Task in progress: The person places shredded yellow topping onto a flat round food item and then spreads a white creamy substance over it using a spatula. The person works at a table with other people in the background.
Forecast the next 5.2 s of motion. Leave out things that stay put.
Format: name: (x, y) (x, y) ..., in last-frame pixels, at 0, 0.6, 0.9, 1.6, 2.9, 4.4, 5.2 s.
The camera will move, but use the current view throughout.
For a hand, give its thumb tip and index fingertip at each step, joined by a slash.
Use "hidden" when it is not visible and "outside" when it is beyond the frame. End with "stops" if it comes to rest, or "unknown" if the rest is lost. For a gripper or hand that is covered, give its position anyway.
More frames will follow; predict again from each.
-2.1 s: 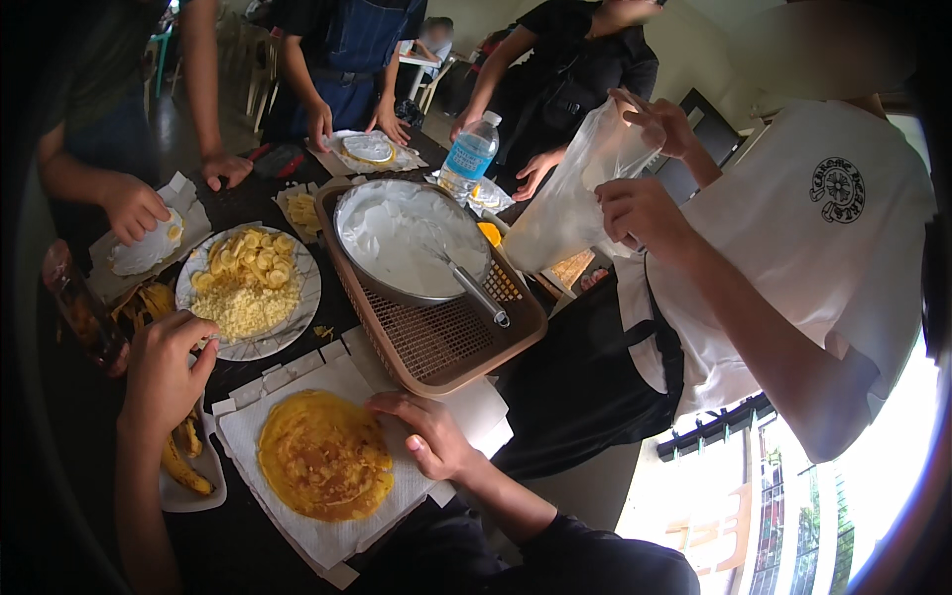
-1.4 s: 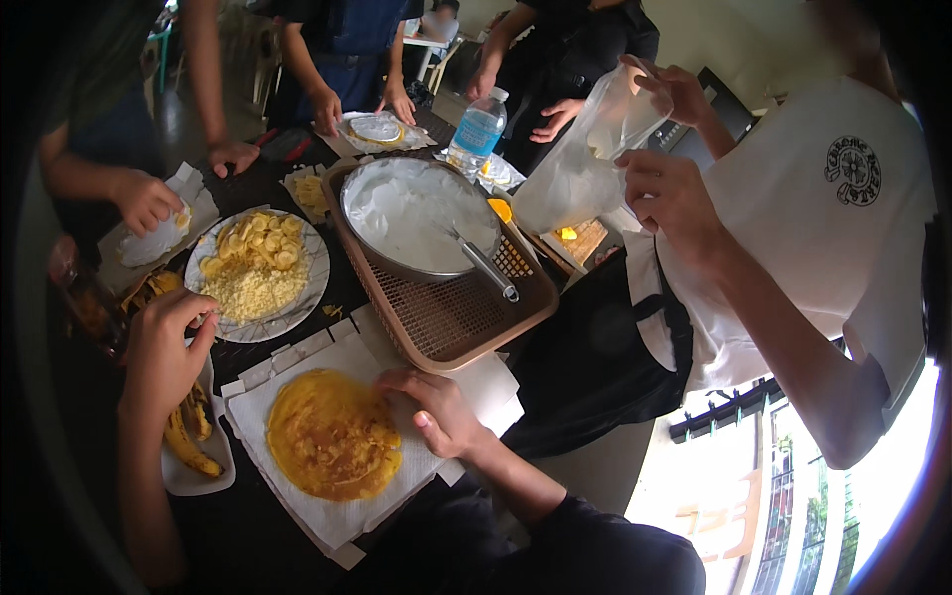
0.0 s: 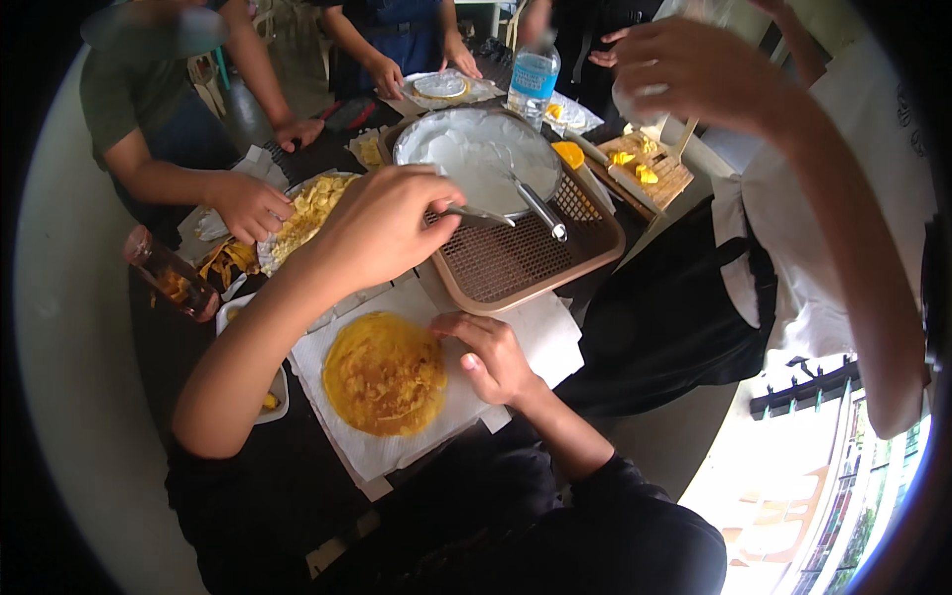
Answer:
white spatula: (464, 213) (451, 177) (464, 125) (454, 156) (456, 184) (370, 239) (368, 246)
left hand: (455, 220)/(451, 206) (391, 161)/(391, 161) (390, 112)/(383, 105) (404, 149)/(397, 142) (368, 181)/(360, 192) (260, 272)/(253, 263) (264, 290)/(261, 275)
right hand: (456, 357)/(438, 328) (447, 355)/(430, 333) (445, 354)/(429, 334) (445, 347)/(428, 333) (468, 347)/(438, 331) (494, 329)/(453, 335) (503, 324)/(456, 335)

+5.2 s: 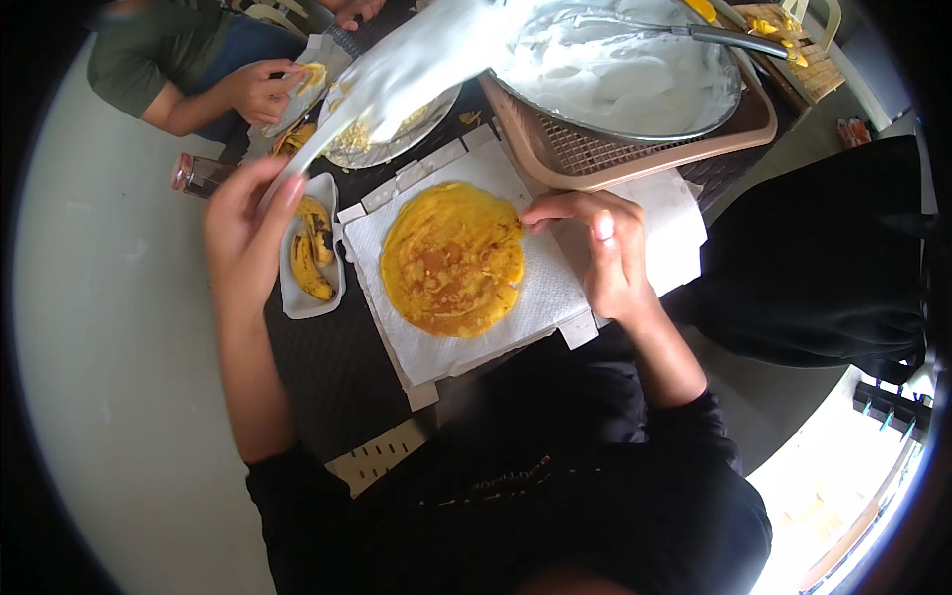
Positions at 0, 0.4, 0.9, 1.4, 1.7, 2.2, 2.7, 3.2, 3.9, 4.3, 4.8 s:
white spatula: (350, 112) (358, 244) (389, 260) (409, 242) (406, 240) (404, 237) (410, 236) (374, 248) (395, 276) (391, 259) (323, 288)
left hand: (293, 185)/(293, 169) (304, 292)/(310, 269) (322, 293)/(330, 269) (339, 273)/(348, 249) (338, 270)/(347, 246) (338, 266)/(348, 243) (341, 267)/(351, 243) (318, 284)/(324, 261) (351, 335)/(356, 300) (344, 319)/(348, 287) (283, 352)/(281, 323)
right hand: (590, 209)/(534, 217) (605, 216)/(534, 218) (601, 215)/(534, 214) (597, 215)/(532, 216) (603, 215)/(533, 218) (604, 215)/(532, 219) (605, 214)/(532, 218) (611, 217)/(532, 219) (611, 221)/(534, 221) stops

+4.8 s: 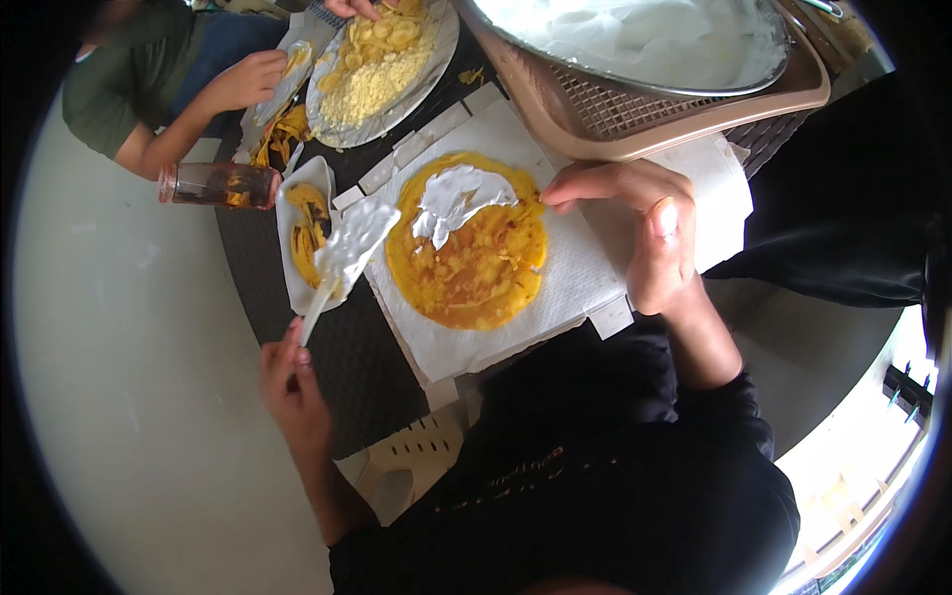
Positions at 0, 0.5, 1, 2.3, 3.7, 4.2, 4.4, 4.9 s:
white spatula: (332, 277) outside (556, 12) (309, 181) (389, 245) (358, 281) (412, 241) (416, 236)
left hand: (296, 349)/(290, 319) (338, 16)/outside outside (255, 237)/(257, 222) (338, 316)/(334, 283) (330, 346)/(320, 318) (355, 307)/(351, 277) (357, 294)/(357, 263)
right hand: (662, 205)/(558, 196) (624, 183)/(550, 190) (621, 181)/(548, 192) (671, 188)/(559, 193) (676, 197)/(563, 193) stops

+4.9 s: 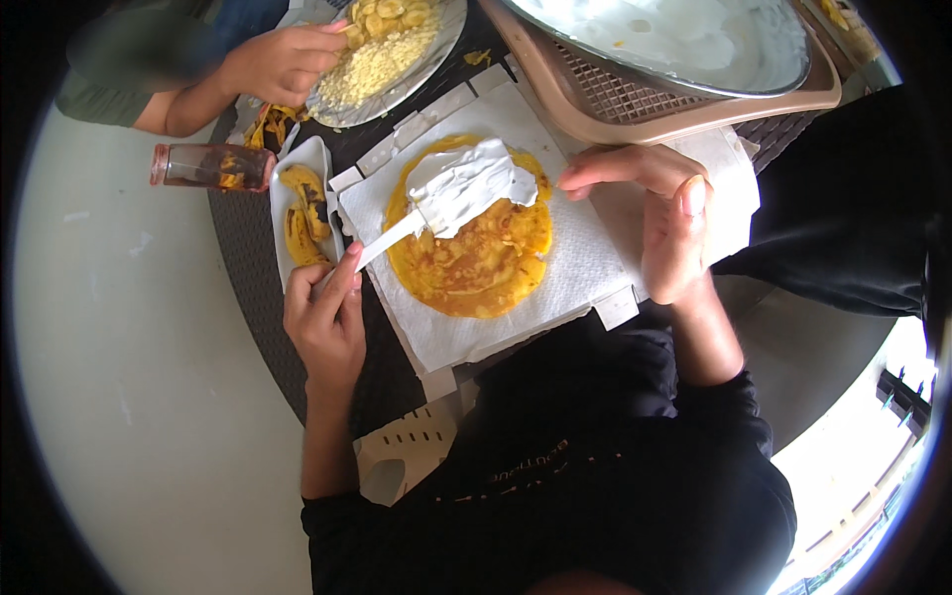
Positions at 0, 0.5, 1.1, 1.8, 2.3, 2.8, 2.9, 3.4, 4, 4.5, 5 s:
white spatula: (415, 220) (373, 242) (394, 209) (367, 230) (336, 309) (374, 249) (378, 257) (335, 303) (354, 221) (412, 198) (390, 195)
left hand: (352, 279)/(353, 246) (325, 309)/(322, 277) (337, 268)/(337, 236) (316, 297)/(311, 266) (304, 368)/(296, 342) (332, 317)/(331, 292) (343, 327)/(339, 301) (308, 384)/(301, 363) (291, 292)/(292, 257) (325, 232)/(335, 196) (311, 241)/(329, 203)
right hand: (695, 183)/(570, 180) (698, 191)/(571, 183) (688, 181)/(569, 182) (700, 184)/(570, 179) (709, 191)/(571, 184) (698, 185)/(571, 181) (700, 188)/(572, 183) (686, 186)/(569, 187) (658, 167)/(567, 180) (668, 167)/(570, 180) (674, 172)/(569, 185)

